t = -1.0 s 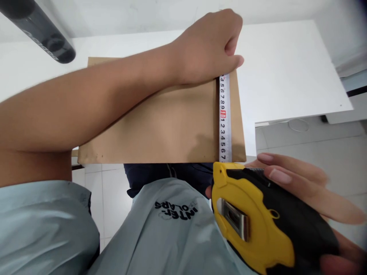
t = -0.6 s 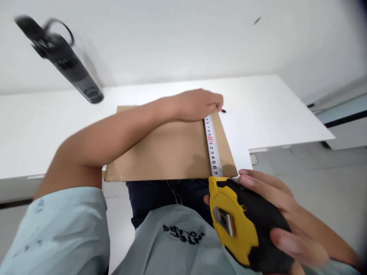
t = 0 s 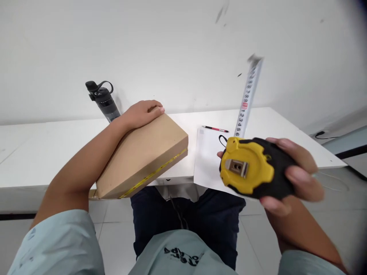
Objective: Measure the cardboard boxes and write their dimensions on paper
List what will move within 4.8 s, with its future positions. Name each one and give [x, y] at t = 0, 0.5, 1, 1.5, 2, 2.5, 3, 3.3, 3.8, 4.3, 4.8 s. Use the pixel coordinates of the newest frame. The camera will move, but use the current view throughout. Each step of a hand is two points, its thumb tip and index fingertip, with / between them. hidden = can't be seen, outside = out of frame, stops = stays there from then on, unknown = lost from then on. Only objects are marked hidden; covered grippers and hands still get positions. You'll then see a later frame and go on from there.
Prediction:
brown cardboard box with yellow tape: [143, 155] [140, 143] [143, 146] [142, 143] [147, 139] [146, 137] [147, 135] [147, 136] [147, 136] [149, 133] [151, 132]
yellow and black tape measure: [253, 153] [248, 132] [240, 124] [247, 128] stops
red and black pen: [216, 129] [216, 129] [216, 129] [198, 130] [207, 126] [194, 134] [180, 143] [180, 145] [187, 139] stops
white sheet of paper: [211, 159] [211, 159] [211, 159] [211, 159] [211, 159] [211, 159] [200, 168] [199, 171] stops
left hand: [165, 109]/[163, 107] [151, 103]/[144, 107] [151, 105]/[144, 110] [152, 103]/[145, 108] [152, 101]/[145, 108] [151, 100]/[144, 106] stops

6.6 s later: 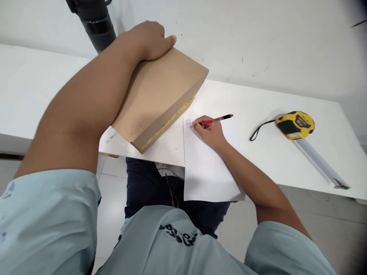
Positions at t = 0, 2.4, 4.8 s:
brown cardboard box with yellow tape: [158, 99] [146, 110] [150, 111]
red and black pen: [213, 120] [228, 103] [250, 107]
white sheet of paper: [209, 163] [212, 145] [199, 154]
left hand: [174, 39]/[160, 45] [181, 35]/[156, 54] [191, 59]/[175, 71]
right hand: [192, 124]/[195, 127] [227, 101]/[231, 93] unknown

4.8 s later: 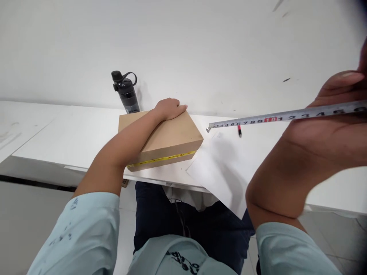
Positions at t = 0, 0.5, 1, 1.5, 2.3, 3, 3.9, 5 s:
brown cardboard box with yellow tape: [161, 139] [168, 140] [161, 142] [159, 144] [160, 134] [172, 130] [170, 130] [159, 134]
yellow and black tape measure: hidden hidden hidden [173, 120] [187, 168] [146, 194] [168, 220] [239, 146]
left hand: [186, 106]/[176, 112] [184, 86]/[179, 95] [114, 172]/[98, 147] [138, 164]/[120, 144] [125, 149]/[125, 151] [121, 151]/[135, 143] [119, 151]/[132, 144] [123, 144]/[127, 146]

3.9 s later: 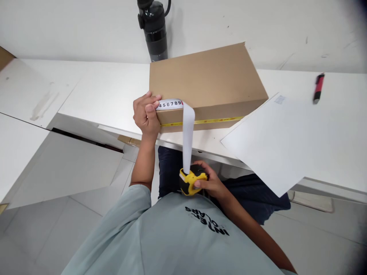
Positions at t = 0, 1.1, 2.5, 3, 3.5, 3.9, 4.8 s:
brown cardboard box with yellow tape: [205, 86] [190, 92] [198, 100] [201, 100] [194, 93] [192, 92] [200, 99]
yellow and black tape measure: [193, 180] [327, 100] [211, 105] [213, 104] [317, 68] [322, 62] outside
left hand: [146, 108]/[159, 102] [151, 99]/[154, 104] [170, 111]/[169, 115] [174, 114]/[175, 114] [159, 106]/[162, 105] [157, 103]/[160, 104] [177, 122]/[169, 101]
right hand: [194, 183]/[192, 167] [344, 98]/[294, 99] unknown

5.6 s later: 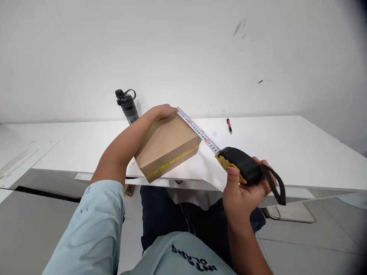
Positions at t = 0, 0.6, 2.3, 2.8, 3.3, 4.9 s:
brown cardboard box with yellow tape: [166, 145] [170, 147] [168, 146] [167, 148] [168, 134] [180, 130]
yellow and black tape measure: [240, 165] [233, 150] [216, 140] [234, 151] [228, 152] [237, 107]
left hand: [179, 112]/[173, 116] [172, 112]/[175, 113] [176, 109]/[175, 112] [185, 111]/[179, 120] [153, 75]/[160, 87] [151, 93]/[170, 93]
right hand: [228, 168]/[256, 162] [223, 147]/[246, 141] [207, 141]/[225, 134] [249, 146]/[248, 150] [234, 149]/[238, 151] [281, 88]/[265, 87]

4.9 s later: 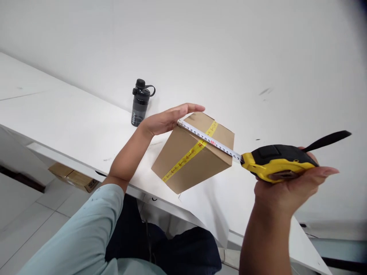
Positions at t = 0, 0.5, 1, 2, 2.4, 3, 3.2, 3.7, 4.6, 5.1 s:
brown cardboard box with yellow tape: [195, 153] [198, 153] [199, 152] [200, 153] [200, 149] [193, 136] [193, 136] [192, 138] [191, 125] [191, 125]
yellow and black tape measure: [278, 163] [292, 185] [275, 171] [299, 176] [364, 227] [264, 204] [259, 202] [249, 194] [258, 191] [258, 191]
white sheet of paper: [209, 206] [209, 206] [209, 206] [209, 206] [209, 206] [209, 206] [209, 206] [209, 206] [218, 194] [210, 190]
left hand: [195, 103]/[204, 113] [191, 120]/[190, 124] [195, 123]/[199, 128] [200, 118]/[205, 127] [203, 144]/[206, 123] [196, 103]/[189, 94] [200, 107]/[195, 102] [206, 151]/[206, 125] [211, 191]/[214, 181] [199, 190]/[201, 188]

